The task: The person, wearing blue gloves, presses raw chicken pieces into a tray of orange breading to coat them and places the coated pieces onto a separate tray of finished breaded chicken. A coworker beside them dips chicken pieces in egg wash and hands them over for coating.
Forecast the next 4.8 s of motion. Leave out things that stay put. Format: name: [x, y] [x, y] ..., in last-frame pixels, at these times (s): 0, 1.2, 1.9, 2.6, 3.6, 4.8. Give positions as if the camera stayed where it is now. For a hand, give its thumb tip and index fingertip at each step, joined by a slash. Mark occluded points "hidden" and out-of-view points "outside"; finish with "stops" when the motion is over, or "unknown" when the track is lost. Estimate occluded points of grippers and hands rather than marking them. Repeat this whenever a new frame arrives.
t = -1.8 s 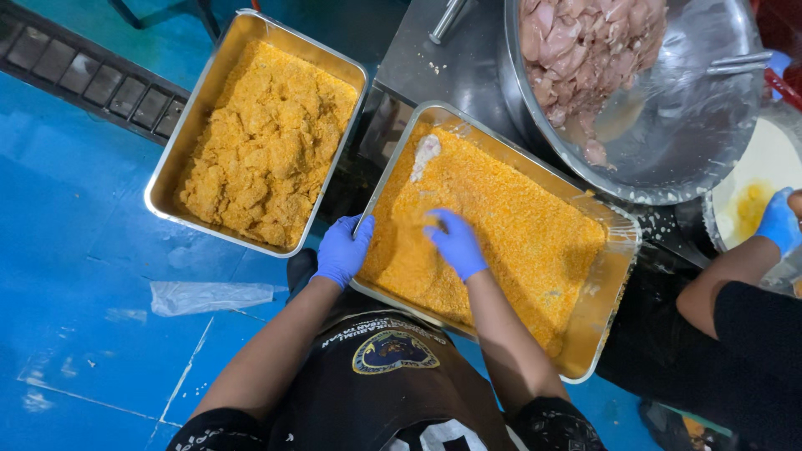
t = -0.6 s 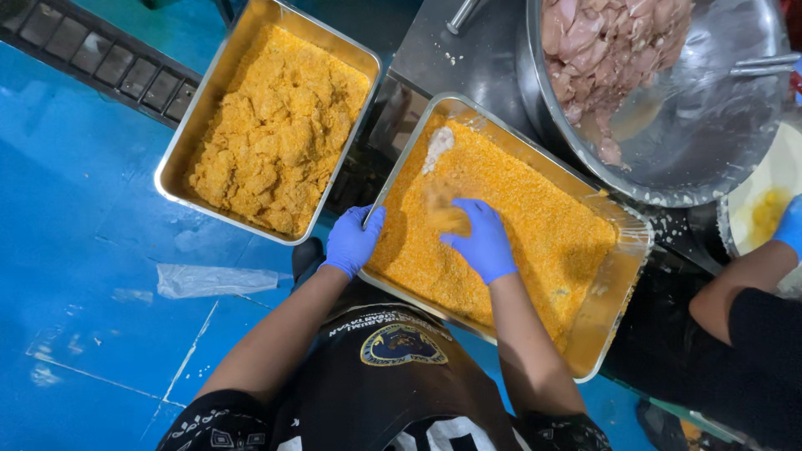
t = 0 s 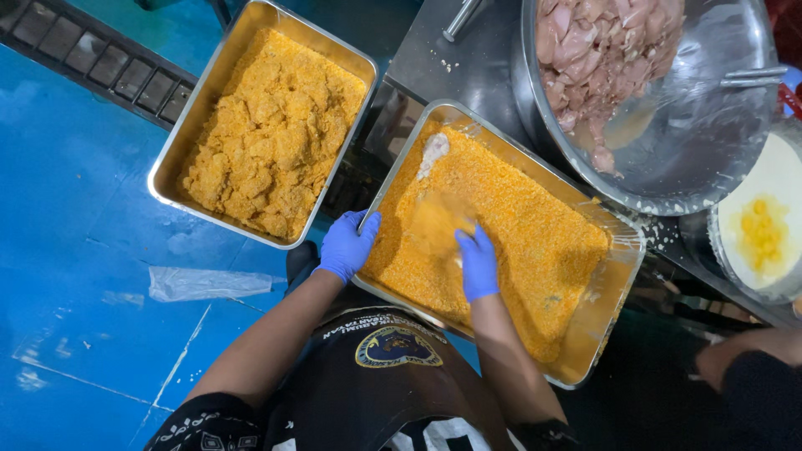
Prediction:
breaded chicken piece: [439, 218] [428, 215] [436, 216] [444, 217] [423, 207] hidden
right hand: [461, 235]/[465, 218] [464, 210]/[467, 201] [410, 257]/[441, 215] [460, 218]/[459, 209] [464, 233]/[455, 234] [414, 209]/[409, 179]

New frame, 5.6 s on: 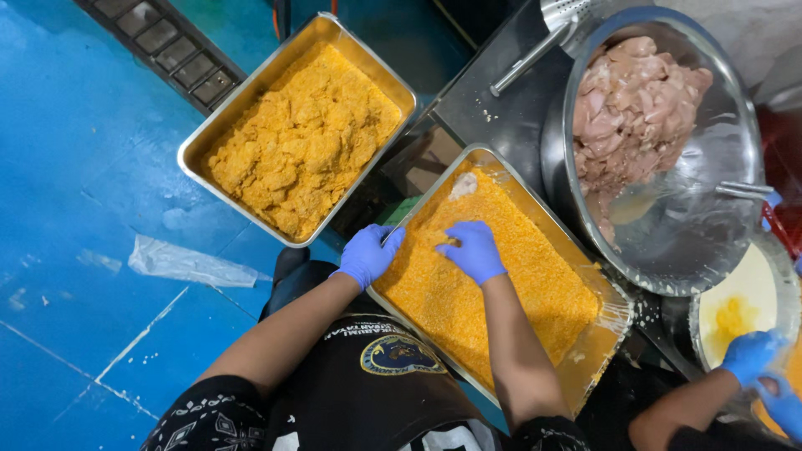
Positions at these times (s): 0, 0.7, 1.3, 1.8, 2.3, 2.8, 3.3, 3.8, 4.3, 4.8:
breaded chicken piece: [441, 238] [470, 174] [275, 152] hidden hidden hidden hidden hidden hidden hidden
batter-dipped chicken piece: [464, 185] [464, 185] [464, 185] [464, 185] [487, 206] [468, 196] [473, 212] [436, 229] hidden hidden
left hand: [403, 233]/[393, 233] [412, 235]/[405, 237] [418, 234]/[408, 240] [406, 237]/[395, 235] [397, 236]/[386, 234] [393, 237]/[381, 235] [390, 237]/[380, 233] [388, 235]/[378, 233] [387, 233]/[377, 230] [380, 226]/[372, 232]
right hand: [439, 251]/[447, 235] [481, 183]/[480, 166] [396, 153]/[396, 151] [486, 246]/[479, 240] [487, 188]/[498, 191] [454, 182]/[471, 185] [469, 211]/[467, 198] [409, 291]/[432, 278] [419, 234]/[455, 210] [395, 235]/[428, 203]

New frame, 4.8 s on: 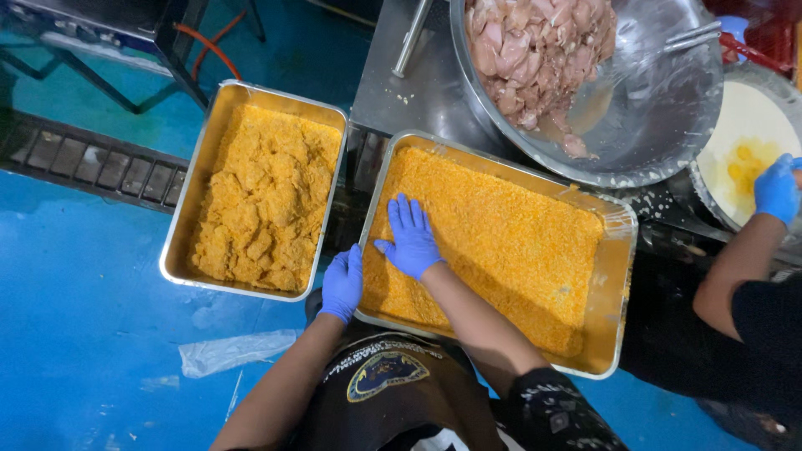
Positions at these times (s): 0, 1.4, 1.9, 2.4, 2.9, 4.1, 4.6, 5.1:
batter-dipped chicken piece: hidden hidden [417, 225] [450, 222] [387, 199] hidden hidden hidden
metal tray of orange breadcrumbs: [496, 252] [495, 253] [494, 252] [496, 249] [508, 243] [485, 256] [481, 261] [475, 254]
left hand: [358, 247]/[357, 255] [356, 248]/[354, 254] [357, 247]/[355, 256] [365, 247]/[364, 254] [379, 243]/[381, 246] [347, 257]/[345, 266] [343, 253]/[342, 258] [337, 248]/[343, 254]
right hand: [379, 247]/[394, 203] [379, 246]/[398, 202] [411, 229]/[418, 207] [463, 211]/[470, 200] [397, 198]/[396, 172] [442, 220]/[453, 204] [495, 235]/[526, 212] [346, 288]/[354, 243]

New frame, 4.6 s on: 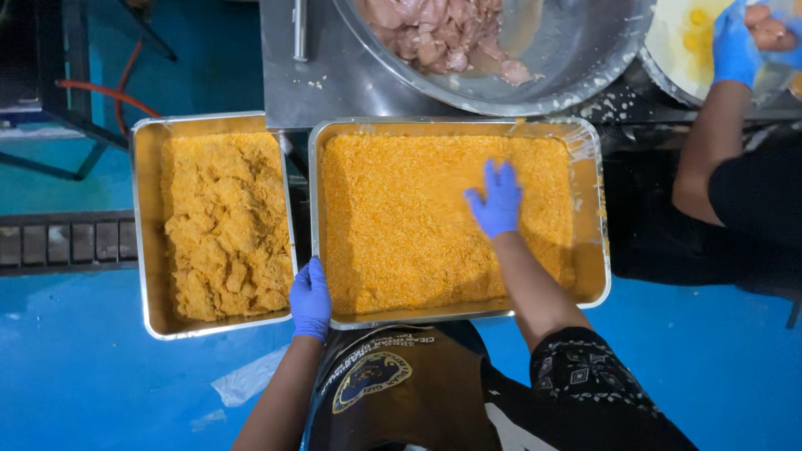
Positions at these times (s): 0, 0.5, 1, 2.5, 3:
metal tray of orange breadcrumbs: [459, 220] [450, 217] [449, 216] [430, 223] [423, 221]
left hand: [316, 260]/[320, 264] [308, 258]/[319, 259] [329, 262]/[296, 232] [293, 268]/[281, 255] [270, 271]/[280, 254]
right hand: [465, 190]/[489, 157] [331, 294]/[322, 249] [438, 225]/[473, 194] [429, 284]/[409, 239] [423, 244]/[437, 197]

